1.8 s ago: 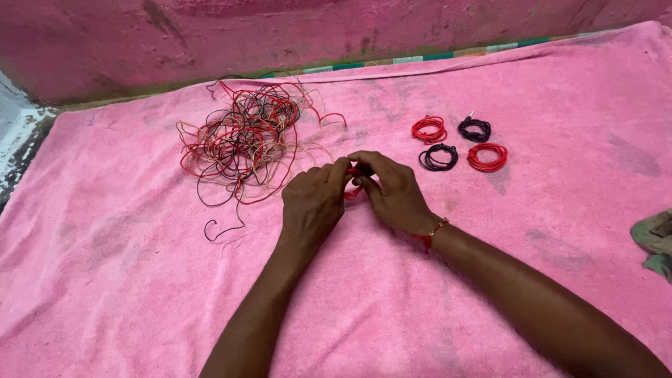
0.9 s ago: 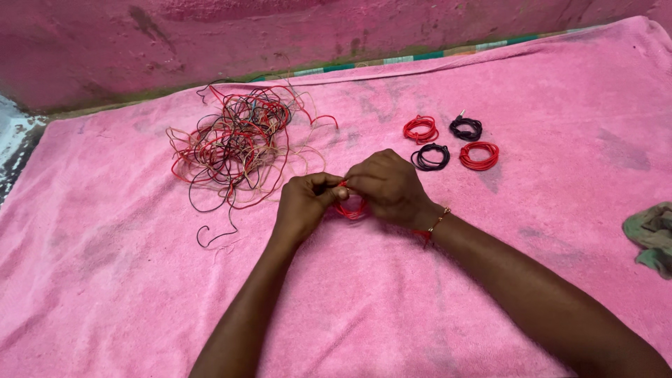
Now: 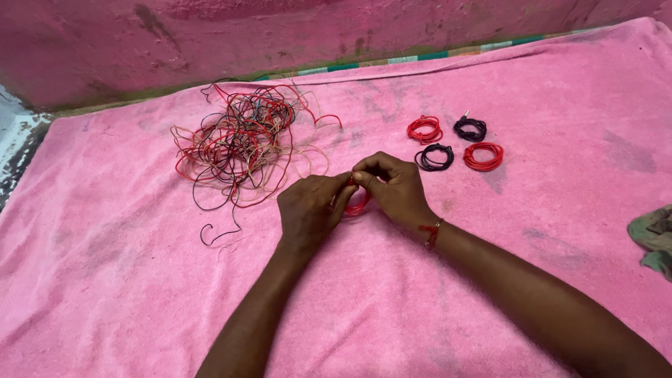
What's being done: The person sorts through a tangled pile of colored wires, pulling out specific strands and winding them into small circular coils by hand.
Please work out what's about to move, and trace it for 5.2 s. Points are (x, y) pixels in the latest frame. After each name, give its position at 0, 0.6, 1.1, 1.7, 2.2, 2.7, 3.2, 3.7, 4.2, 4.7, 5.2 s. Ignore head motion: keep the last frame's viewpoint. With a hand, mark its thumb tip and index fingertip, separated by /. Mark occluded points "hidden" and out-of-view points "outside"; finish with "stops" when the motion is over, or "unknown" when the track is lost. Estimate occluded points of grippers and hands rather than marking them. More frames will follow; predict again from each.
red wire coil: (355, 198) (350, 191) (349, 190) (354, 200) (344, 176) (355, 177) (353, 177) (358, 174) (372, 157) (389, 128) (396, 128)
left hand: (354, 186)/(349, 176) (351, 181)/(348, 165) (350, 184)/(352, 171) (352, 190)/(354, 174) (334, 167)/(329, 158) (340, 174)/(348, 182) (342, 176)/(348, 183) (344, 178)/(340, 154) (373, 179)/(361, 140) (385, 146)/(374, 117) (393, 143)/(381, 115)
right hand: (356, 176)/(356, 172) (353, 183)/(352, 173) (356, 183)/(355, 179) (358, 181)/(358, 183) (351, 183)/(347, 177) (365, 170)/(361, 161) (361, 173)/(354, 164) (372, 166)/(366, 160) (390, 146)/(381, 145) (423, 124)/(420, 112) (412, 138)/(408, 122)

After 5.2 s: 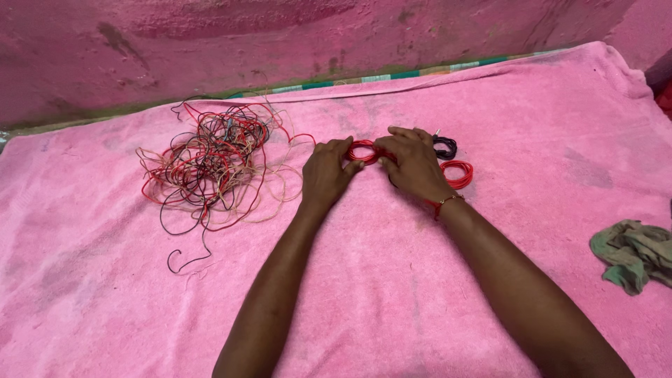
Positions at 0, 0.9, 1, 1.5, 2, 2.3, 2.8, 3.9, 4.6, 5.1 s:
red wire coil: (363, 152) (359, 153) (347, 164) stops
tan wire: hidden hidden hidden hidden (248, 198) (248, 198) (247, 177) (326, 107) (408, 84) (248, 185)
tangled pile of colored wires: (210, 162) (210, 162) (210, 162) (210, 162) (210, 162) (210, 162) (197, 166) (182, 184) (170, 184) (145, 202)
left hand: (363, 166)/(350, 138) (358, 172)/(344, 141) (357, 174)/(341, 139) (316, 197)/(302, 157) (235, 200)/(229, 179) (242, 206)/(230, 175) (241, 203)/(240, 195) (301, 217)/(265, 148) (241, 173)/(242, 164) (258, 172)/(253, 163)
right hand: (382, 160)/(377, 145) (382, 162)/(375, 146) (381, 162)/(374, 145) (334, 184)/(327, 141) (279, 189)/(263, 159) (262, 194)/(247, 179) (263, 169)/(261, 165) (377, 58)/(368, 68) (566, 16)/(561, 6) (258, 173)/(270, 169)

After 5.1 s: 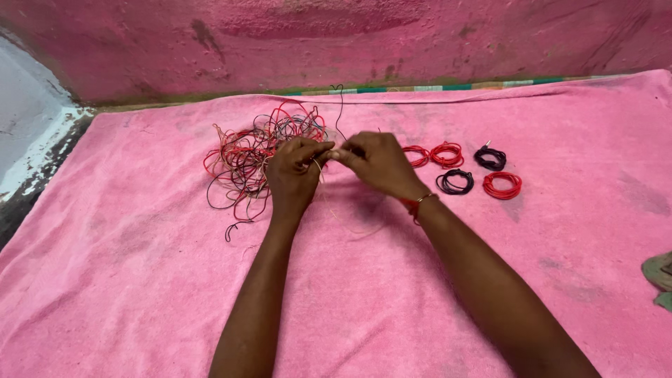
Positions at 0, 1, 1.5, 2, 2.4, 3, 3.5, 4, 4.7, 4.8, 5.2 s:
tan wire: (323, 163) (384, 139) (429, 91) (421, 114) (343, 189) (372, 179) (368, 208) (362, 210) (398, 172) (406, 175) (413, 198)
left hand: (333, 152)/(330, 143) (336, 162)/(336, 147) (328, 152)/(323, 146) (319, 150)/(322, 145) (327, 157)/(330, 150) (327, 161)/(328, 154) (332, 158)/(328, 122) (336, 171)/(339, 127) (323, 169)/(327, 158) (332, 165)/(333, 149) (320, 175)/(322, 156)
right hand: (334, 153)/(342, 152) (403, 119)/(404, 138) (485, 54)/(476, 87) (430, 76)/(434, 101) (343, 154)/(337, 141) (357, 134)/(359, 136) (346, 176)/(341, 166) (339, 178)/(336, 165) (396, 138)/(393, 140) (400, 149)/(396, 150) (396, 161)/(392, 157)

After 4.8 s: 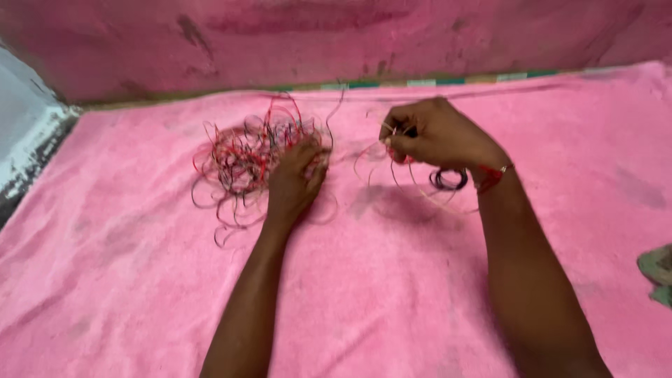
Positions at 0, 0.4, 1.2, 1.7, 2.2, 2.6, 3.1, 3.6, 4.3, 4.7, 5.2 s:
tan wire: (399, 170) (407, 194) (425, 203) (483, 223) (388, 178) (393, 175) (391, 174) (379, 165) (384, 171) (377, 170) (376, 197)
left hand: (325, 160)/(325, 144) (313, 170)/(315, 151) (361, 178)/(370, 188) (372, 200)/(367, 207) (371, 192)/(376, 199) (383, 200)/(396, 203) (388, 197)/(401, 200) (379, 174)/(390, 174) (385, 187)/(379, 146) (350, 170)/(373, 140) (367, 188)/(365, 182)
right hand: (393, 143)/(389, 144) (388, 155)/(384, 152) (441, 175)/(429, 171) (541, 153)/(572, 143) (386, 186)/(372, 164) (412, 141)/(409, 140) (412, 140)/(417, 136) (398, 155)/(399, 135) (381, 168)/(374, 167) (393, 157)/(387, 143) (372, 192)/(373, 180)

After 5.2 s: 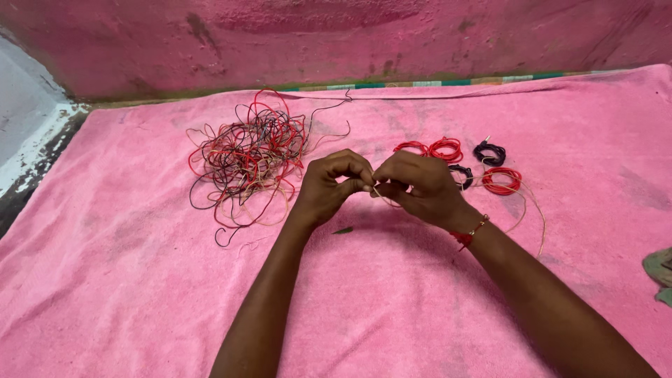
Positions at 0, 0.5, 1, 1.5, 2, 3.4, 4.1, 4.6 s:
tan wire: (380, 194) (385, 173) (402, 175) (406, 145) (403, 154) (392, 149) (399, 147) (374, 188)
left hand: (371, 185)/(369, 179) (372, 162)/(389, 154) (375, 160)/(383, 175) (387, 173)/(395, 181) (395, 180)/(396, 180) (378, 172)/(384, 177) (391, 180)/(387, 183) (373, 173)/(366, 169)
right hand: (376, 189)/(377, 177) (387, 167)/(387, 160) (410, 158)/(398, 167) (415, 141)/(398, 134) (413, 143)/(398, 133) (407, 147)/(386, 138) (404, 146)/(389, 135) (382, 179)/(365, 175)

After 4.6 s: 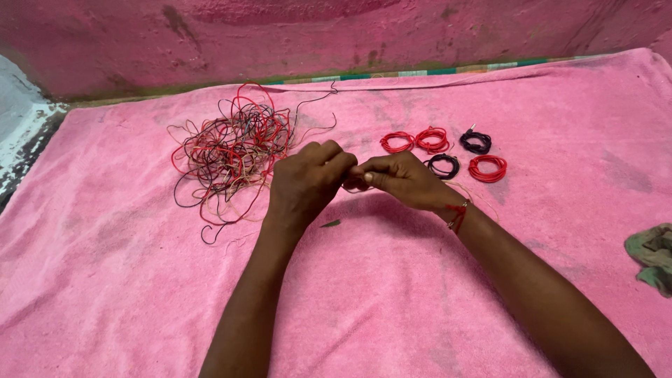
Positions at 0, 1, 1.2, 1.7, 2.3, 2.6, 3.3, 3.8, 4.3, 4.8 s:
tan wire: (357, 184) (360, 163) (373, 143) (382, 136) (388, 136) (370, 165) (374, 145) (382, 134) (364, 173) (367, 162)
left hand: (355, 168)/(347, 164) (350, 156)/(356, 157) (363, 162)/(368, 168) (375, 171)/(371, 169) (374, 178)/(365, 182) (367, 169)/(357, 171) (363, 165)/(373, 166) (379, 171)/(378, 171) (354, 164)/(350, 163) (354, 161)/(363, 160)
right hand: (365, 174)/(348, 171) (371, 159)/(351, 153) (384, 143)/(364, 133) (387, 138)/(374, 125) (390, 137)/(377, 126) (378, 170)/(368, 167) (388, 149)/(364, 137) (392, 143)/(371, 125) (372, 177)/(357, 175) (378, 164)/(355, 161)

